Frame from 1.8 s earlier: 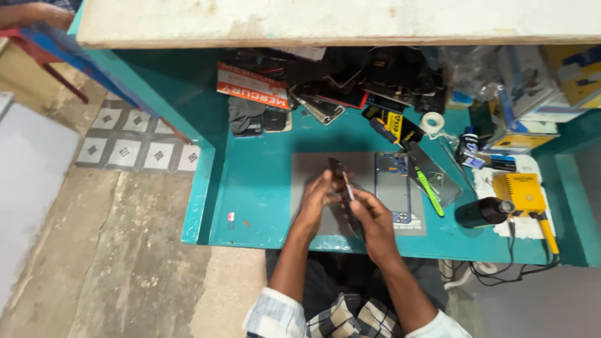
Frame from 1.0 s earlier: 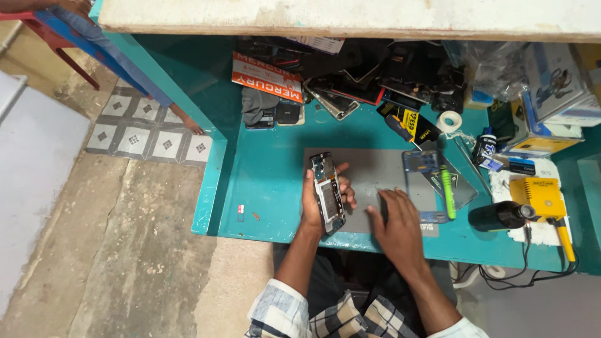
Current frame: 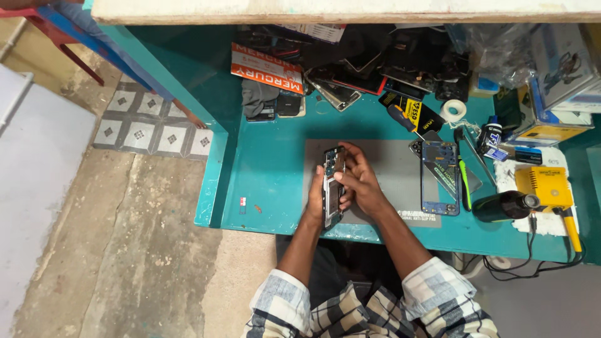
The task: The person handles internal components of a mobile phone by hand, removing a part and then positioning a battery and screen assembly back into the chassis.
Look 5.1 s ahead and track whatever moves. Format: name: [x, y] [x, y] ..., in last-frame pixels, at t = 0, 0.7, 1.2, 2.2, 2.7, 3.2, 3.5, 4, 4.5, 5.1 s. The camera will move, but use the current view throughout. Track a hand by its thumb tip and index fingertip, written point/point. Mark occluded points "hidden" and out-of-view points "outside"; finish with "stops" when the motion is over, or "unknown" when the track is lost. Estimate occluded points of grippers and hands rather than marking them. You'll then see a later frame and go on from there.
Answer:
left hand: [315, 165]/[345, 183] [315, 166]/[347, 182] [315, 167]/[348, 183] [307, 164]/[348, 173] [308, 166]/[353, 164] [305, 166]/[348, 175] [301, 168]/[346, 173] [306, 172]/[349, 183] [313, 176]/[349, 182] [324, 179]/[351, 173]

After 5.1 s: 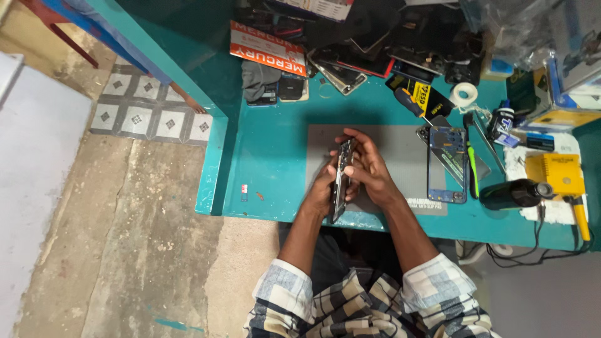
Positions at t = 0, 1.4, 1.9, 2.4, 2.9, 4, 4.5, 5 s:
opened smartphone with black screen and exposed battery: [342, 180] [352, 185] [353, 188] [354, 189] [353, 190] [354, 182] stops
left hand: [328, 166]/[355, 158] [356, 189]/[359, 145] [355, 188]/[359, 143] [357, 191]/[361, 145] [358, 191]/[362, 147] [358, 156]/[364, 146] [346, 151]/[355, 150] [349, 157]/[356, 156]
right hand: [346, 170]/[347, 130] [358, 176]/[350, 147] [363, 176]/[352, 148] [364, 177]/[353, 152] [365, 178]/[355, 153] [372, 163]/[347, 139] [368, 163]/[339, 137] [370, 163]/[340, 138]

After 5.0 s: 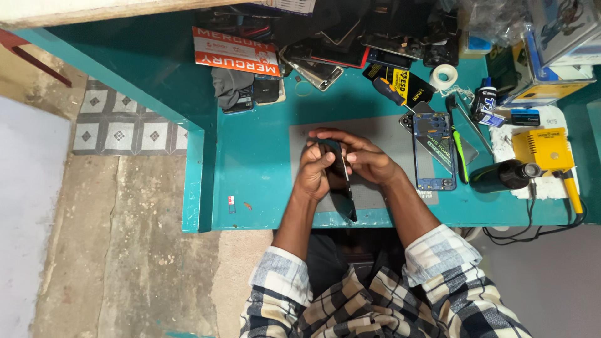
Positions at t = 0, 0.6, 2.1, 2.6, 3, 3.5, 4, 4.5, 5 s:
right hand: [352, 160]/[319, 137] [351, 161]/[320, 141] [352, 160]/[322, 143] [353, 163]/[322, 144] stops

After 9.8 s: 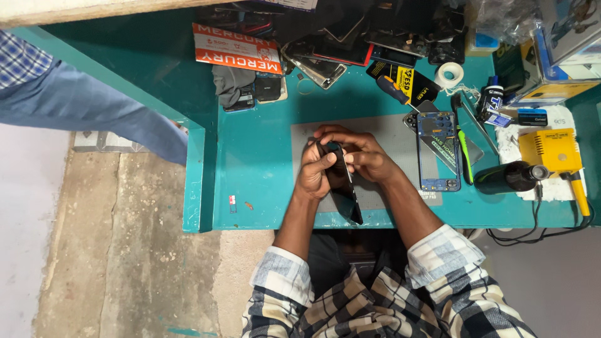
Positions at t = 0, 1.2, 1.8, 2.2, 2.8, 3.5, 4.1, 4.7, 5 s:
right hand: [351, 159]/[326, 143] [350, 159]/[324, 143] [349, 158]/[324, 142] [350, 158]/[325, 142] [348, 157]/[324, 142] [351, 171]/[322, 145] stops

